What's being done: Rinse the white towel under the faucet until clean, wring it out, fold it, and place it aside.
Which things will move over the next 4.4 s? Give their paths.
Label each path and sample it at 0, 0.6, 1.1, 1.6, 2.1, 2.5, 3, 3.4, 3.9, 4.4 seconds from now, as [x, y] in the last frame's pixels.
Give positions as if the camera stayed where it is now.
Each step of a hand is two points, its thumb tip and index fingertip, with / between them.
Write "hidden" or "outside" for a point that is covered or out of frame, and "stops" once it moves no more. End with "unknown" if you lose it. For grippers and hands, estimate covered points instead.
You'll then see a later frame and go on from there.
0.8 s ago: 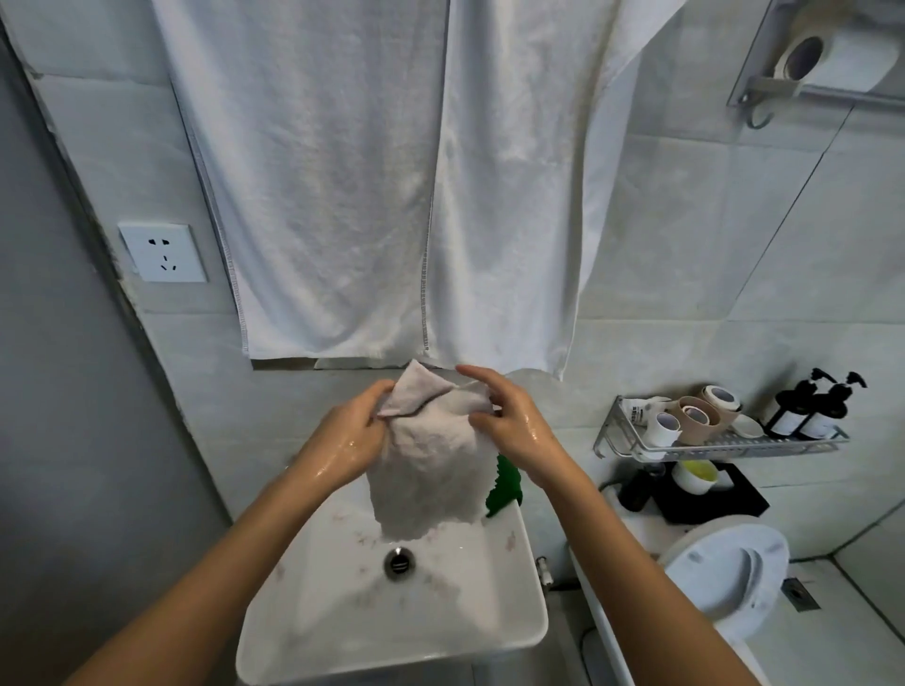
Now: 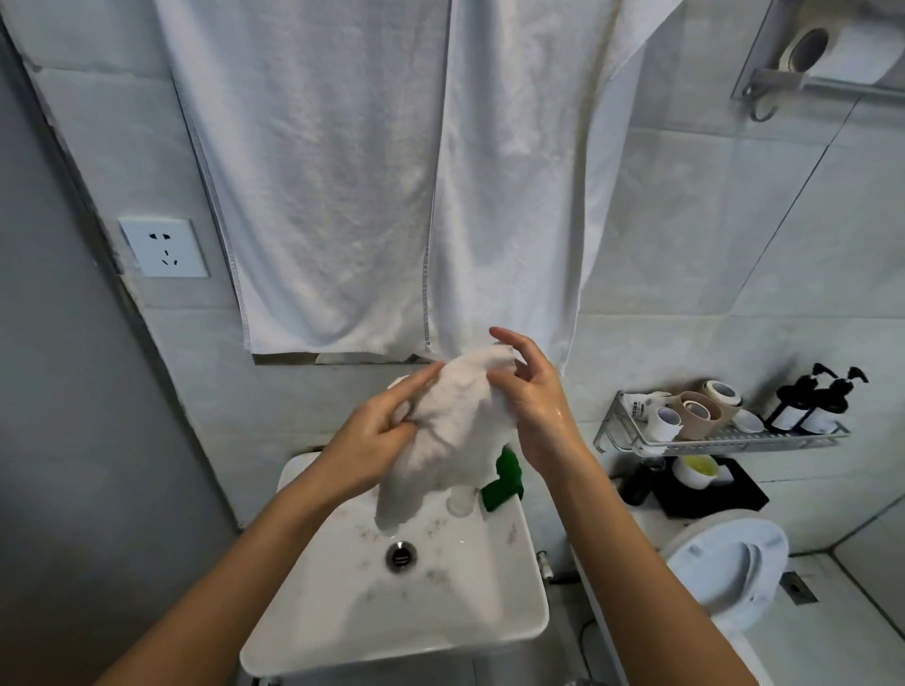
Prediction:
small white towel: [445, 431] [424, 447] [421, 481] [420, 463] [429, 449] [463, 498] [545, 550] [536, 517] [521, 516] [518, 518]
left hand: [410, 420]/[447, 354] [414, 407]/[427, 338] [382, 425]/[381, 384] [395, 431]/[396, 395] [399, 422]/[394, 420] [424, 490]/[433, 467] [511, 522]/[512, 513] [508, 497]/[495, 489] [503, 523]/[488, 498] [510, 522]/[496, 491]
right hand: [483, 374]/[485, 330] [445, 424]/[459, 370] [448, 418]/[448, 369] [459, 415]/[461, 401] [466, 417]/[469, 420] [494, 489]/[489, 476] [566, 521]/[564, 513] [561, 511]/[558, 489] [531, 493]/[538, 480] [518, 518]/[527, 482]

